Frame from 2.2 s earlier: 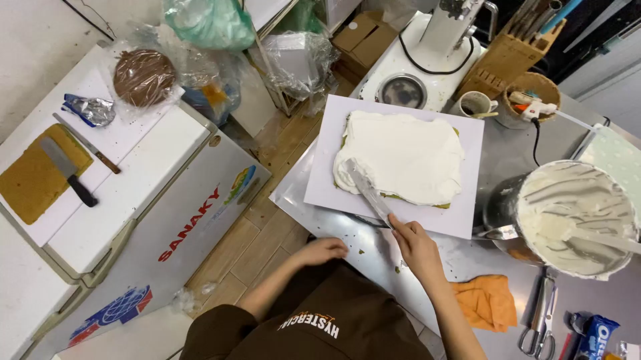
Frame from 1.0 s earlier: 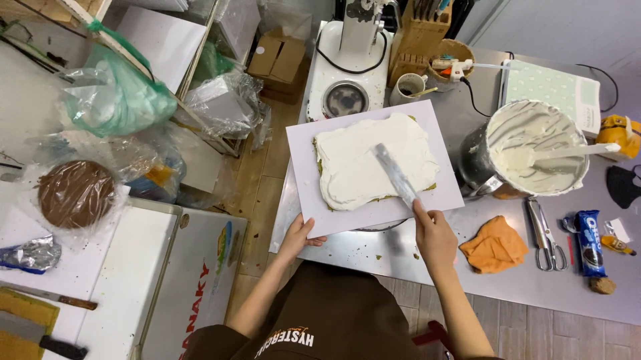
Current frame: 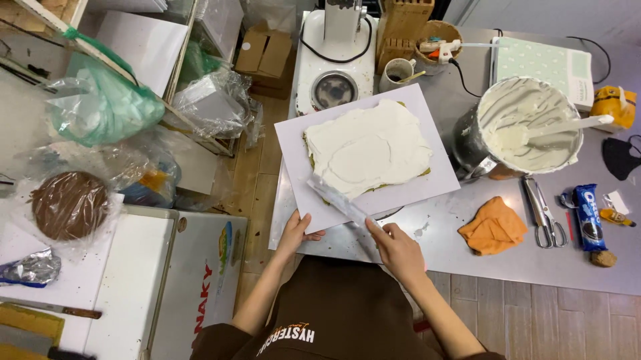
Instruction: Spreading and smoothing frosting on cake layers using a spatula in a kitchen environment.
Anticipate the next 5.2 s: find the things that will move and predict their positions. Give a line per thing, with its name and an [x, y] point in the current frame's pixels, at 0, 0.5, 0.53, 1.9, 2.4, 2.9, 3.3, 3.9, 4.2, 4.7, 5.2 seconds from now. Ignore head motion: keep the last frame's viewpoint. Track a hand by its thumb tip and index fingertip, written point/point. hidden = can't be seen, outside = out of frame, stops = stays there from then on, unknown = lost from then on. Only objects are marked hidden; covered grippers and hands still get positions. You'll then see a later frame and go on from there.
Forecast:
pink-handled icing spatula: [356, 213] [401, 181] [393, 184] [526, 137] [543, 139] [471, 171] [452, 183] [394, 194] [422, 175] [448, 161] [518, 241]
left hand: [307, 213]/[314, 210] [308, 213]/[314, 210] [308, 213]/[314, 210] [493, 174]/[486, 153] [492, 172]/[486, 153] [426, 252]/[427, 242] [289, 224]/[294, 221] [308, 207]/[310, 200] [304, 207]/[308, 201] [306, 210]/[310, 203] [308, 209]/[311, 206]
right hand: [381, 235]/[372, 218] [408, 213]/[408, 198] [402, 215]/[401, 200] [531, 138]/[532, 139] [552, 137]/[548, 138] [496, 210]/[490, 187] [467, 214]/[465, 196] [403, 227]/[402, 210] [431, 212]/[431, 196] [452, 199]/[452, 180] [515, 269]/[525, 255]

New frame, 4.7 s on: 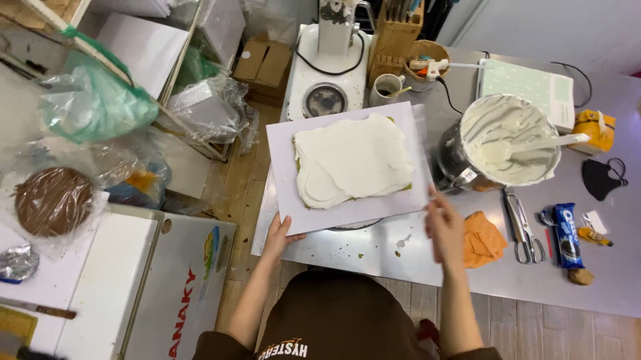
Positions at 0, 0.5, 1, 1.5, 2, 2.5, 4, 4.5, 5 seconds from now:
pink-handled icing spatula: [427, 168] [501, 250] [519, 171] [435, 234] hidden hidden hidden hidden [392, 202]
white board with frosted cake layer: [352, 163] [341, 160] [336, 159] [331, 143] [373, 132] stops
rectangular brown sponge cake layer: [15, 334] [15, 334] [15, 334] [15, 334] [15, 334] [56, 310] outside [15, 344] [62, 294]
left hand: [288, 215]/[293, 209] [291, 215]/[294, 211] [293, 214]/[295, 213] [324, 210]/[324, 208] [278, 285]/[279, 266] outside outside [34, 354]/[51, 319] [24, 349]/[18, 332]
right hand: [430, 206]/[430, 188] [492, 277]/[502, 263] [510, 196]/[526, 175] [431, 256]/[441, 239] [381, 230]/[379, 211] outside/[79, 352] outside outside [10, 309]/[6, 284]

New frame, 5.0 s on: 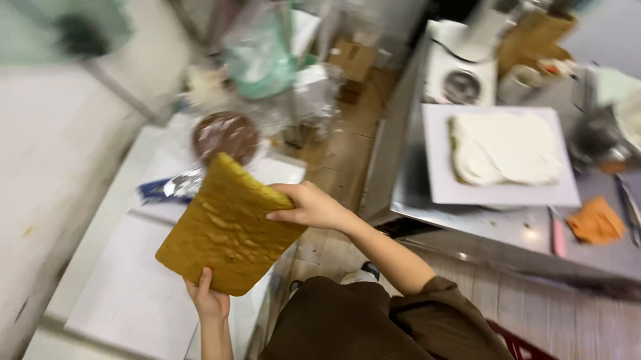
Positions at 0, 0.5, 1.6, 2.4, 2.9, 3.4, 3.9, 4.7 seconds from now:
pink-handled icing spatula: [557, 228] [557, 228] [557, 228] [557, 228] [557, 228] [557, 228] [554, 241] [603, 245]
white board with frosted cake layer: [503, 151] [503, 151] [456, 174] [467, 174] [488, 174] [500, 173] [530, 172] [529, 168]
rectangular brown sponge cake layer: [230, 225] [397, 182] [498, 162] [503, 164] [508, 168] [508, 166] [522, 168] [532, 162]
left hand: [207, 268]/[195, 250] [386, 187]/[371, 174] [511, 163]/[521, 133] [555, 195]/[563, 163] [575, 202]/[586, 169] [573, 195]/[576, 158] [515, 162]/[519, 131] [460, 156]/[459, 141]
right hand: [268, 222]/[260, 197] [485, 183]/[474, 166] [573, 175]/[579, 166] [557, 220]/[570, 208] [562, 227]/[573, 217] [558, 225]/[565, 216] [553, 263]/[567, 251] [601, 267]/[587, 267]

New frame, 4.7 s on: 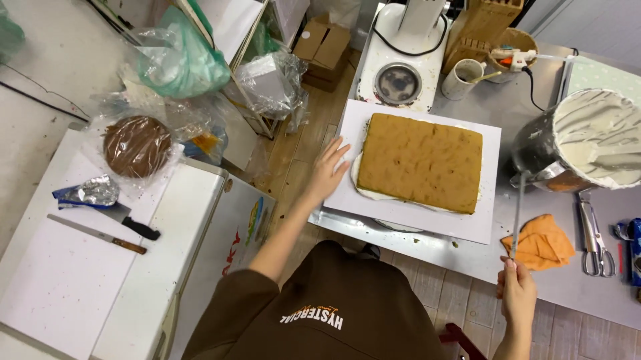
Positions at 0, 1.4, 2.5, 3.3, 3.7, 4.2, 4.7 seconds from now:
pink-handled icing spatula: [516, 238] [618, 167] [635, 165] [359, 154] [362, 166] [362, 159] [356, 140]
white board with frosted cake layer: [417, 169] [377, 176] [383, 181] [402, 167] stops
rectangular brown sponge cake layer: [421, 162] [386, 169] [392, 173] [408, 157] stops
left hand: [349, 163]/[350, 146] [335, 223]/[340, 215] [324, 229]/[334, 219] [368, 236]/[364, 214] [372, 234]/[368, 215] stops
right hand: [509, 263]/[499, 262] [613, 172]/[625, 174] [637, 175]/outside [367, 166]/[366, 161] [368, 169]/[372, 170] [370, 169]/[373, 166] [358, 148]/[358, 143]

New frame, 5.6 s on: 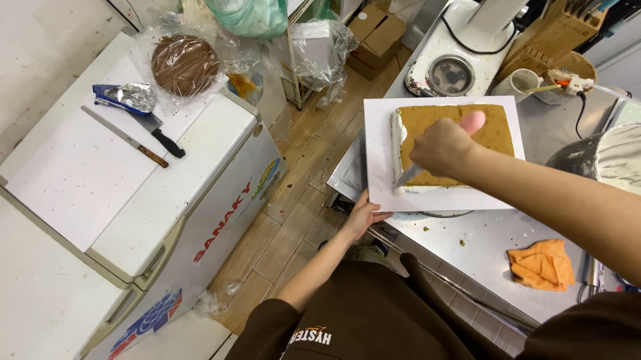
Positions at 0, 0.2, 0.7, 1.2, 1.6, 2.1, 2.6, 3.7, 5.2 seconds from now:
pink-handled icing spatula: [436, 151] [435, 137] [438, 143] [449, 104] [454, 125] [451, 169] [430, 159] [428, 155] [437, 145]
white board with frosted cake layer: [446, 153] [447, 155] [451, 164] [455, 172] [454, 168] [449, 166] [448, 171] [447, 165] [440, 163]
rectangular brown sponge cake layer: [456, 146] [457, 149] [459, 157] [464, 168] [461, 164] [457, 161] [454, 168] [452, 162] [444, 156]
left hand: [377, 205]/[380, 186] [376, 205]/[377, 186] [366, 179]/[363, 170] [414, 228]/[411, 214] [404, 222]/[401, 204] [388, 211]/[383, 195] [358, 184]/[362, 182] [375, 200]/[374, 190] [399, 230]/[401, 217]
right hand: [440, 160]/[447, 155] [435, 144]/[439, 140] [439, 151]/[445, 150] [448, 112]/[452, 107] [447, 132]/[452, 131] [450, 176]/[454, 174] [433, 168]/[435, 163] [430, 165]/[437, 158] [434, 151]/[440, 151]

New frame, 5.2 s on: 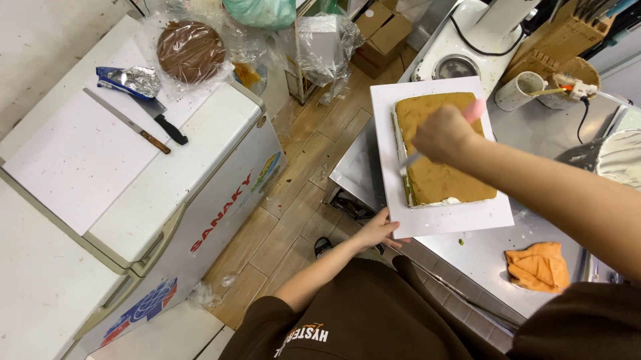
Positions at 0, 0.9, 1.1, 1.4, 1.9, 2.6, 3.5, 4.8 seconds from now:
pink-handled icing spatula: [441, 138] [453, 165] [440, 122] [425, 76] [472, 165] [499, 229] [534, 191] [531, 289]
white board with frosted cake layer: [442, 157] [441, 153] [440, 155] [439, 157] [439, 155] [433, 162] [426, 168] [442, 158]
rectangular brown sponge cake layer: [446, 150] [444, 145] [443, 148] [442, 151] [443, 147] [437, 158] [430, 163] [447, 153]
left hand: [398, 223]/[401, 210] [397, 219]/[399, 210] [399, 223]/[400, 209] [396, 224]/[398, 212] [380, 208]/[382, 202] [325, 163]/[356, 175] [362, 209]/[367, 207] [430, 221]/[429, 211]
right hand: [437, 144]/[444, 143] [464, 170]/[455, 167] [445, 135]/[449, 134] [433, 115]/[437, 114] [471, 172]/[442, 160] [489, 265]/[500, 248] [517, 222]/[530, 209] [530, 302]/[551, 298]

